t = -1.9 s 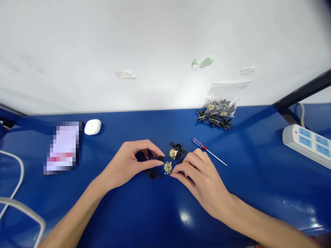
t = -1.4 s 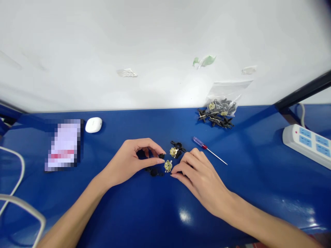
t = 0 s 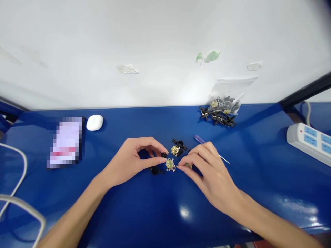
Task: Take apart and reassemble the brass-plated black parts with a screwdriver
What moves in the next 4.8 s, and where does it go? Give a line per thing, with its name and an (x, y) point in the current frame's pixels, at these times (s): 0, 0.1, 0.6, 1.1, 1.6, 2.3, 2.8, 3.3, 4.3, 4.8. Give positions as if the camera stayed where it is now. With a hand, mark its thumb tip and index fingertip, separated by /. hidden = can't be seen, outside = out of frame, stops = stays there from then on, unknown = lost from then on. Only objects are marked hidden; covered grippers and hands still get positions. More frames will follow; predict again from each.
small black plastic rotor: (164, 156) (167, 159) (175, 166) (176, 167) (179, 170) (180, 172) (181, 174) (181, 177) (185, 169) (185, 168)
black plastic housing with tabs: (156, 170) (156, 170) hidden hidden hidden hidden hidden hidden (156, 170) (163, 168)
left hand: (169, 161)/(168, 156) (172, 164)/(171, 159) (177, 171)/(175, 165) (178, 172)/(178, 166) (178, 175)/(183, 166) (178, 177)/(184, 166) (181, 180)/(186, 168) (181, 181)/(186, 155) (160, 178)/(160, 167) (165, 175)/(168, 166)
right hand: (182, 164)/(181, 167) (184, 164)/(183, 167) (186, 168)/(183, 171) (186, 171)/(184, 173) (182, 182)/(183, 182) (185, 181)/(183, 181) (185, 178)/(188, 176) (182, 185)/(181, 173) (186, 176)/(185, 169) (187, 174)/(185, 168)

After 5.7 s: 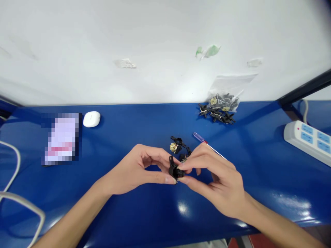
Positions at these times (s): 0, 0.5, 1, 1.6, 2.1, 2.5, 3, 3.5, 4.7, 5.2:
small black plastic rotor: (180, 174) (180, 170) (180, 166) (181, 164) (180, 162) (181, 162) hidden hidden hidden hidden
black plastic housing with tabs: (173, 169) (176, 165) (175, 162) (175, 162) (173, 159) (175, 160) (173, 160) (162, 151) (155, 141) (154, 141)
left hand: (177, 186)/(181, 175) (180, 178)/(184, 179) (180, 175)/(186, 160) (182, 174)/(184, 165) (180, 170)/(178, 159) (182, 169)/(182, 160) (181, 159)/(180, 162) (171, 150)/(169, 150) (164, 142)/(161, 141) (164, 141)/(160, 142)
right hand: (181, 179)/(180, 171) (180, 176)/(181, 169) (182, 171)/(182, 166) (184, 171)/(182, 164) (185, 167)/(183, 162) (184, 168)/(183, 162) (181, 168)/(178, 161) (185, 162)/(180, 158) (173, 161)/(171, 163) (169, 166)/(169, 168)

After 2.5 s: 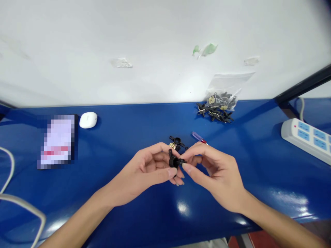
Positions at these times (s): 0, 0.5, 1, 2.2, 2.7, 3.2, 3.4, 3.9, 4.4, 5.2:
black plastic housing with tabs: (173, 161) (171, 160) (160, 151) (153, 142) (152, 141) (154, 142) (153, 142) (166, 156) (169, 159) (169, 160)
left hand: (180, 169)/(181, 160) (180, 158)/(178, 162) (170, 150)/(167, 150) (162, 142)/(159, 141) (162, 141)/(158, 142) (164, 142)/(160, 142) (164, 142)/(160, 142) (174, 155)/(177, 154) (180, 160)/(182, 161) (181, 166)/(182, 152)
right hand: (183, 168)/(182, 162) (180, 168)/(177, 161) (183, 162)/(179, 158) (172, 161)/(169, 163) (168, 166)/(167, 168) (170, 164)/(169, 167) (173, 161)/(171, 165) (182, 162)/(182, 168) (184, 163)/(184, 169) (181, 165)/(177, 161)

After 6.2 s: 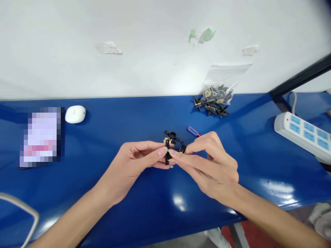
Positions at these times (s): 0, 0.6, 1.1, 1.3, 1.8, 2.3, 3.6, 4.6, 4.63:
black plastic housing with tabs: (168, 154) (167, 153) (167, 149) (167, 150) (165, 150) (170, 157) (161, 148) (153, 137) (153, 138)
left hand: (169, 150)/(173, 143) (170, 150)/(174, 147) (167, 147)/(173, 139) (169, 150)/(173, 141) (167, 149)/(174, 140) (173, 157)/(181, 151) (164, 148)/(167, 143) (160, 139)/(158, 133) (160, 139)/(158, 134)
right hand: (179, 154)/(174, 157) (179, 154)/(168, 152) (176, 153)/(169, 144) (176, 154)/(169, 145) (179, 152)/(174, 147) (175, 158)/(173, 155) (175, 156)/(172, 153) (168, 161)/(169, 162) (168, 161)/(169, 163)

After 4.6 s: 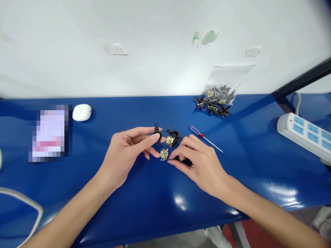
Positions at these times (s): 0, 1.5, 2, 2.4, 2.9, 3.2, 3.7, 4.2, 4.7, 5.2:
black plastic housing with tabs: (157, 135) (174, 149) (174, 150) (174, 151) (174, 155) (175, 157) (175, 160) (176, 159) (176, 160) (173, 154)
small brass ring: (168, 160) (175, 152) (175, 153) (175, 154) (175, 156) (175, 157) (175, 160) (176, 161) (176, 161) (173, 155)
left hand: (164, 136)/(161, 131) (182, 161)/(176, 147) (183, 163)/(178, 151) (182, 167)/(178, 153) (183, 170)/(180, 155) (182, 172)/(179, 156) (179, 177)/(176, 159) (182, 176)/(177, 159) (184, 171)/(178, 154) (180, 161)/(177, 139)
right hand: (171, 159)/(172, 160) (180, 151)/(178, 154) (180, 152)/(180, 156) (179, 153)/(179, 155) (176, 154)/(180, 153) (176, 154)/(178, 152) (174, 158)/(177, 155) (175, 158)/(178, 156) (176, 156)/(179, 156) (197, 131)/(196, 132)

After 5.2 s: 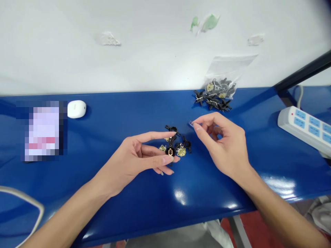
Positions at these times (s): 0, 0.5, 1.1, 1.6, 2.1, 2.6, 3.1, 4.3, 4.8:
black plastic housing with tabs: (171, 151) (156, 134) (157, 135) (157, 136) (148, 128) (149, 129) (152, 131) (163, 144) (164, 145)
round brass cover plate: (162, 148) (162, 148) (162, 148) (162, 148) (162, 148) (161, 151) (165, 140) (164, 146) (165, 145)
small brass ring: (171, 152) (156, 134) (157, 136) (157, 137) (148, 129) (149, 130) (152, 131) hidden hidden
purple-handled screwdriver: (193, 125) (201, 132) (204, 135) (201, 136) (174, 143) (173, 142) (194, 132) (192, 136) (192, 136)
left hand: (177, 157)/(175, 135) (162, 139)/(160, 121) (163, 140)/(160, 122) (164, 145)/(161, 123) (155, 135)/(151, 116) (155, 136)/(152, 117) (160, 140)/(155, 119) (169, 148)/(170, 134) (168, 147)/(170, 142)
right hand: (196, 126)/(194, 127) (194, 128)/(198, 129) (196, 126)/(193, 125) (193, 128)/(185, 137) (169, 143)/(174, 151) (168, 144)/(173, 149) (170, 136)/(175, 141) (170, 140)/(173, 147) (170, 139)/(174, 145)

